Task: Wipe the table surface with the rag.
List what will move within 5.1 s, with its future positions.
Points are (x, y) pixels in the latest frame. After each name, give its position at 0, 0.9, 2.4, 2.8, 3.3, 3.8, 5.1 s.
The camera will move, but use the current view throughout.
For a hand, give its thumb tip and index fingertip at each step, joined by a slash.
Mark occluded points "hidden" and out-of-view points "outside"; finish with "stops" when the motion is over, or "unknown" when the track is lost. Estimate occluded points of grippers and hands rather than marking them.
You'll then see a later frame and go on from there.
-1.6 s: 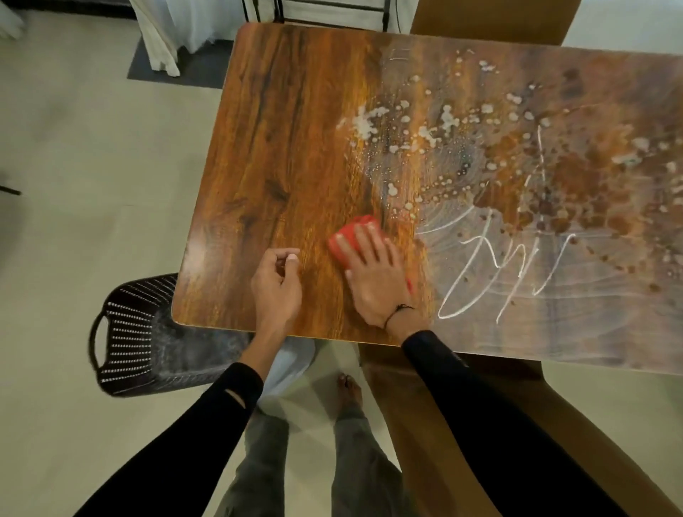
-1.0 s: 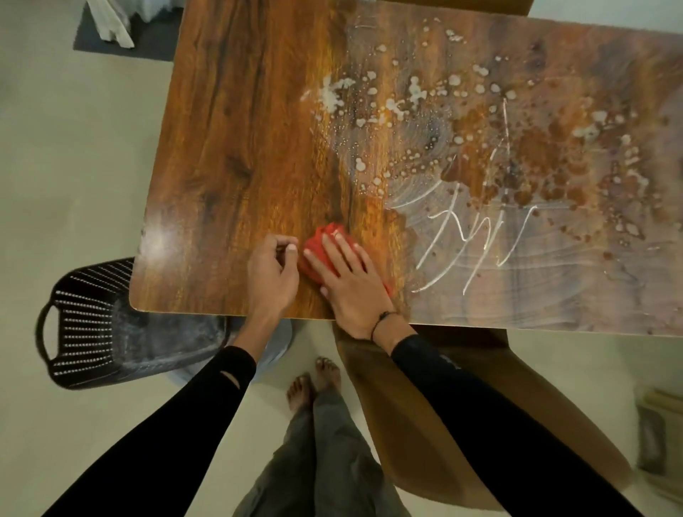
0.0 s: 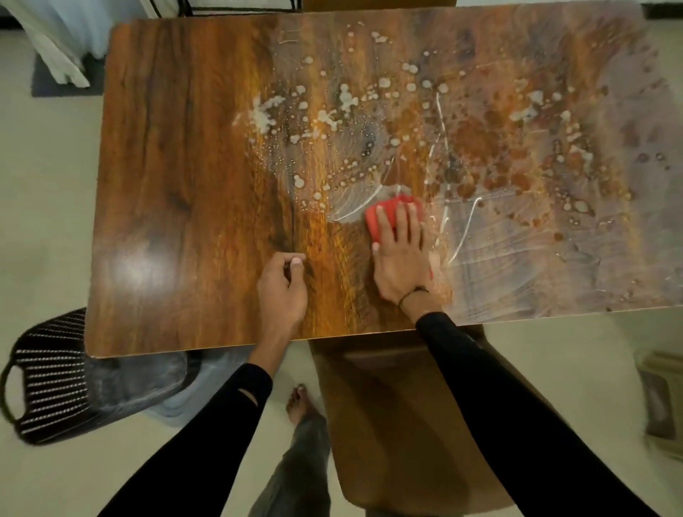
red rag: (395, 222) (440, 259) (309, 193) (326, 146) (328, 125) (317, 118) (278, 96)
left hand: (294, 259)/(302, 257) (318, 232)/(327, 233) (246, 204)/(245, 193) (242, 203)/(231, 180) (221, 191)/(215, 171) (200, 181)/(201, 166) (167, 168)/(169, 161)
right hand: (378, 242)/(386, 205) (435, 286)/(431, 248) (301, 216)/(300, 179) (316, 166)/(318, 129) (315, 141)/(321, 109) (307, 134)/(308, 108) (266, 103)/(264, 81)

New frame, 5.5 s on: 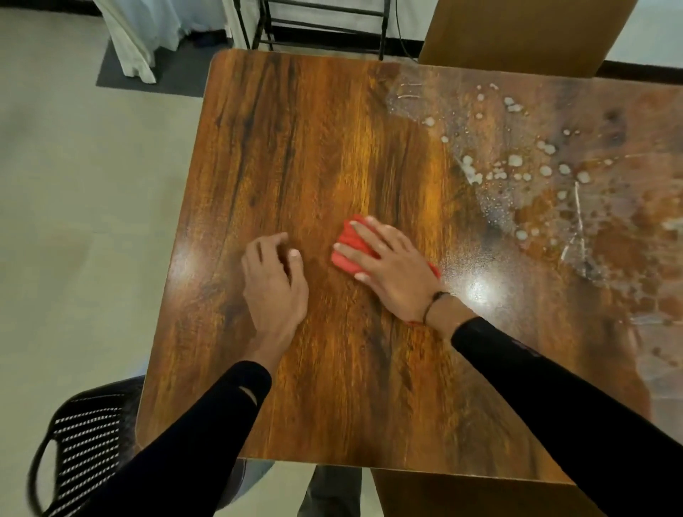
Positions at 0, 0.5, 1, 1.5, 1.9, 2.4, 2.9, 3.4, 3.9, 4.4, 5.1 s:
red rag: (361, 248) (357, 262) (309, 250) (293, 224) (331, 246) (342, 347) (374, 365) (420, 312) (471, 293) (397, 376) (317, 294)
left hand: (290, 252)/(284, 239) (307, 272)/(297, 246) (241, 298)/(237, 279) (242, 324)/(226, 298) (220, 326)/(212, 313) (234, 335)/(220, 316) (308, 339)/(306, 317) (361, 372)/(355, 351) (366, 380)/(356, 355) (261, 422)/(257, 406) (207, 426)/(215, 425)
right hand: (353, 269)/(338, 239) (348, 285)/(332, 255) (302, 273)/(285, 242) (283, 242)/(270, 213) (328, 263)/(308, 240) (344, 371)/(312, 349) (377, 392)/(350, 363) (416, 335)/(399, 297) (459, 307)/(449, 272) (410, 399)/(376, 374) (307, 314)/(300, 274)

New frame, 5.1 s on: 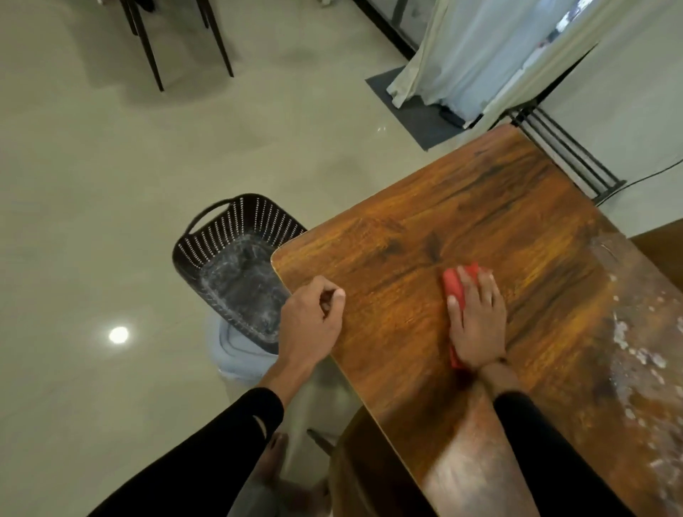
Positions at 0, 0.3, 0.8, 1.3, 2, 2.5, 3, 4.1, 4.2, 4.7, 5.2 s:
red rag: (464, 293) (353, 272) (303, 252) (310, 274) (462, 304) (520, 362) (543, 402) outside (664, 488) outside outside
left hand: (336, 288)/(337, 294) (286, 257)/(292, 263) (247, 246)/(283, 258) (239, 233)/(286, 253) (311, 266)/(279, 258) (358, 386)/(350, 385) (378, 439)/(367, 430) (433, 505)/(419, 491) outside/(434, 511) outside outside
right hand: (450, 296)/(460, 272) (343, 283)/(347, 248) (294, 266)/(289, 235) (310, 293)/(293, 263) (451, 306)/(463, 280) (508, 368)/(517, 338) (539, 415)/(534, 375) outside/(587, 493) (651, 500)/(650, 457) outside outside

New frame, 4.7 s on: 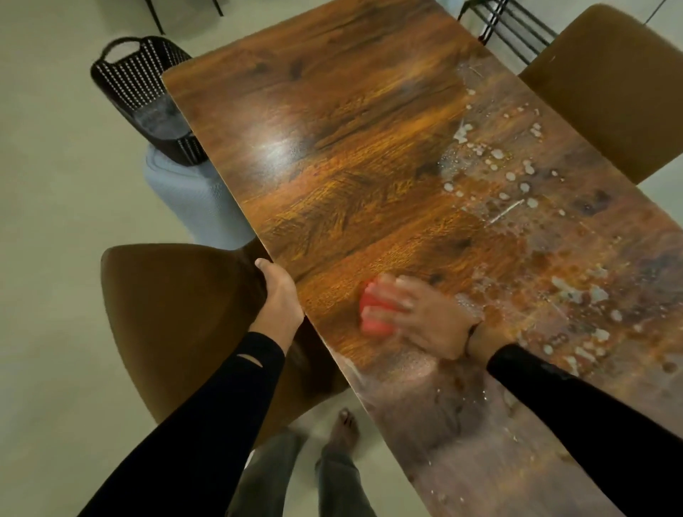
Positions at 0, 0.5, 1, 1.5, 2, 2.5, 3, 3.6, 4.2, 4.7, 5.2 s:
red rag: (383, 310) (349, 358) (364, 381) (417, 332) (520, 324) (421, 455) (442, 442) (556, 442) (608, 450) outside (588, 510)
left hand: (262, 255)/(289, 270) (264, 275)/(306, 292) (284, 294)/(313, 306) (301, 316)/(323, 324) (321, 343)/(344, 344) (334, 359)/(359, 358) (346, 393)/(366, 386) (356, 429)/(382, 407) (378, 463)/(415, 439) (402, 486)/(408, 460) (413, 501)/(415, 477)
right hand: (391, 325)/(366, 300) (365, 384)/(333, 357) (375, 413)/(344, 381) (399, 350)/(406, 311) (505, 333)/(513, 303) (432, 482)/(403, 452) (422, 472)/(427, 426) (519, 447)/(545, 411) (590, 464)/(598, 423) outside (550, 508)/(586, 475)

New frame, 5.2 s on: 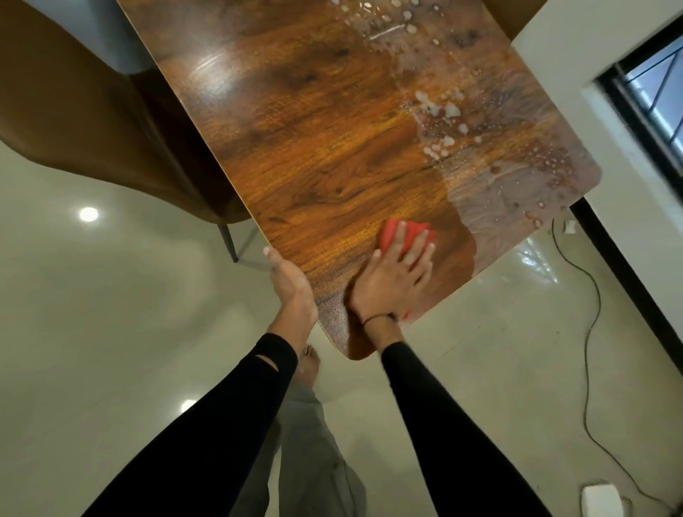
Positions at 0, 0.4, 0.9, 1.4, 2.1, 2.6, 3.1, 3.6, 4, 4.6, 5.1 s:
red rag: (406, 246) (414, 246) (451, 162) (517, 160) (518, 143) (557, 133) (584, 144) (581, 153) (535, 98) (501, 84) (486, 68)
left hand: (266, 251)/(282, 258) (263, 216)/(244, 211) (376, 190)/(378, 197) (408, 172)/(413, 183) (450, 159)/(459, 177) (455, 173)/(451, 192) (481, 209)/(466, 184) (482, 210)/(462, 185) (481, 210)/(463, 187) (484, 206)/(461, 181) (484, 205)/(462, 181)
right hand: (378, 248)/(408, 222) (409, 260)/(403, 228) (437, 180)/(441, 142) (513, 169)/(510, 142) (505, 154)/(509, 125) (549, 136)/(550, 115) (580, 147)/(578, 128) (571, 160)/(579, 137) (523, 111)/(531, 80) (495, 97)/(496, 64) (480, 83)/(477, 51)

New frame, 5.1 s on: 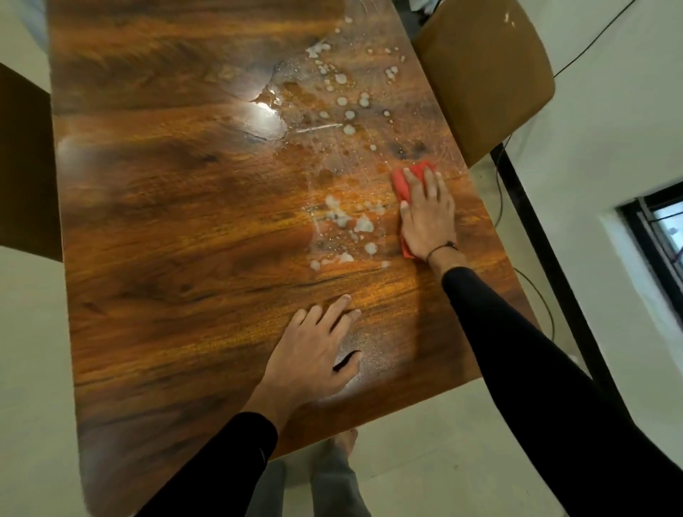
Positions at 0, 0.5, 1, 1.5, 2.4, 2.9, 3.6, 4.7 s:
red rag: (415, 188) (401, 207) (340, 240) (289, 242) (304, 213) (335, 233) (336, 203) (299, 125)
left hand: (360, 350)/(350, 310) (360, 350)/(351, 309) (303, 300)/(269, 278) (323, 315)/(251, 267) (303, 315)/(255, 265) (308, 313)/(260, 266) (253, 222)/(218, 193) (224, 174)/(199, 144)
right hand: (405, 202)/(410, 168) (396, 216)/(394, 185) (343, 258)/(328, 226) (297, 263)/(272, 230) (307, 231)/(287, 202) (330, 253)/(320, 218) (325, 222)/(321, 186) (291, 139)/(294, 110)

